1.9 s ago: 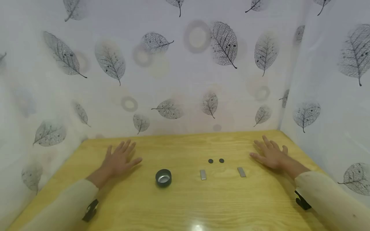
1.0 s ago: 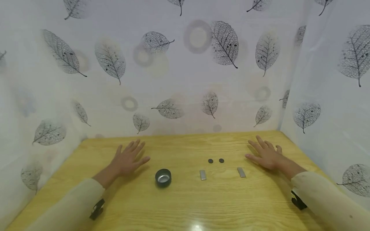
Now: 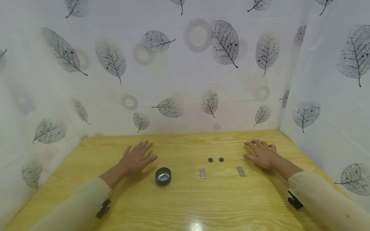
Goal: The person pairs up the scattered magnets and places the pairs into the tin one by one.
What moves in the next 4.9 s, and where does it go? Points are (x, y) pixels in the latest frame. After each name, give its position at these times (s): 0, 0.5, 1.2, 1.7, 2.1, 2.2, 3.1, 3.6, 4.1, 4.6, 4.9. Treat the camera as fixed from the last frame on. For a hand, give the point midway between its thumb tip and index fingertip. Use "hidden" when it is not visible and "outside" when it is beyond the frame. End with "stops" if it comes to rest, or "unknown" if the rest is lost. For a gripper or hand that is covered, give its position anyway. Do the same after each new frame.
left hand: (153, 150) (160, 152) (169, 157) (175, 160) (179, 168) (180, 168) (187, 175) (195, 175) (199, 174) stops
right hand: (244, 149) (244, 152) (241, 155) (240, 158) (239, 161) (239, 163) (240, 171) stops

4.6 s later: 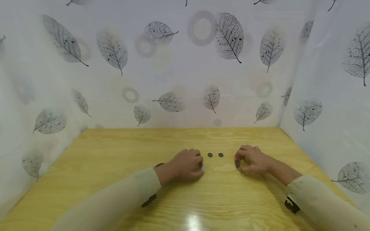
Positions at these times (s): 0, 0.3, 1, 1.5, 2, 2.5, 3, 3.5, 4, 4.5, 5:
rectangular silver magnet: (238, 164) (237, 165) (234, 165) (232, 164) (229, 164) (227, 165) (226, 166) (223, 166) (223, 166) (222, 166) (220, 167)
right hand: (237, 166) (238, 168) (235, 167) (233, 166) (230, 166) (227, 167) (225, 167) (224, 168) (224, 168) (223, 168) (220, 168)

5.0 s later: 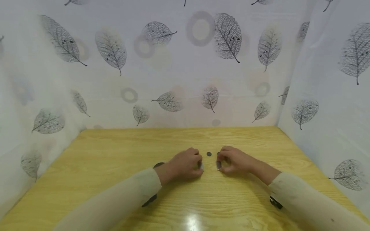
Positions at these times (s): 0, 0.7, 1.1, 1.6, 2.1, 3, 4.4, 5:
rectangular silver magnet: (201, 166) (201, 166) (201, 166) (202, 167) (203, 165) (202, 166) (203, 162) (207, 159)
rectangular silver magnet: (219, 166) (214, 166) (212, 166) (209, 167) (207, 166) (206, 166) (208, 163) (210, 161)
left hand: (200, 169) (200, 168) (200, 168) (201, 169) (201, 167) (190, 167) (163, 171) (162, 170)
right hand: (219, 167) (215, 167) (212, 167) (211, 168) (208, 167) (205, 166) (206, 164) (210, 160)

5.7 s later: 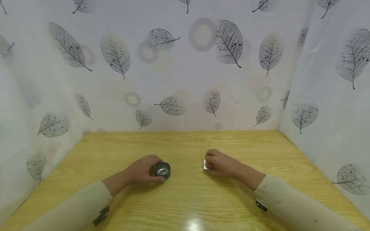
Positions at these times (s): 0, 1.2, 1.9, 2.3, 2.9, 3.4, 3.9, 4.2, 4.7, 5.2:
small round dark metal tin: (162, 171) (162, 171) (163, 170) (167, 169) (171, 168) (173, 167) (177, 166) (178, 166) (181, 166) (184, 166)
left hand: (164, 174) (164, 173) (165, 172) (169, 171) (172, 169) (174, 170) (178, 168) (179, 168) (182, 167) (185, 167)
right hand: (210, 170) (205, 168) (206, 165) (206, 164) (207, 163) (207, 163) (206, 164) (205, 165) (203, 163) (200, 163)

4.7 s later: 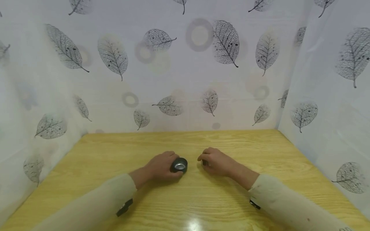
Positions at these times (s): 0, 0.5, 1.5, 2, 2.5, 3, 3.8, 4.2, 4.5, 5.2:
right hand: (201, 163) (198, 163) (192, 163) (194, 166) (198, 165) (197, 166) (193, 166) stops

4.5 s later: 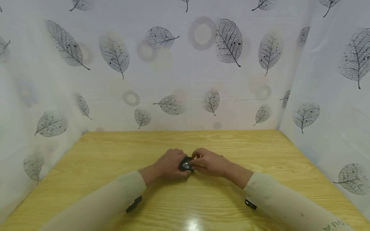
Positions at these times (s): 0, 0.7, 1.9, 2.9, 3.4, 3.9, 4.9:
left hand: (188, 168) (188, 167) (187, 166) (200, 165) (203, 163) (205, 161) (208, 161)
right hand: (190, 168) (193, 167) (192, 166) (213, 158) (219, 158) (222, 159) (215, 160)

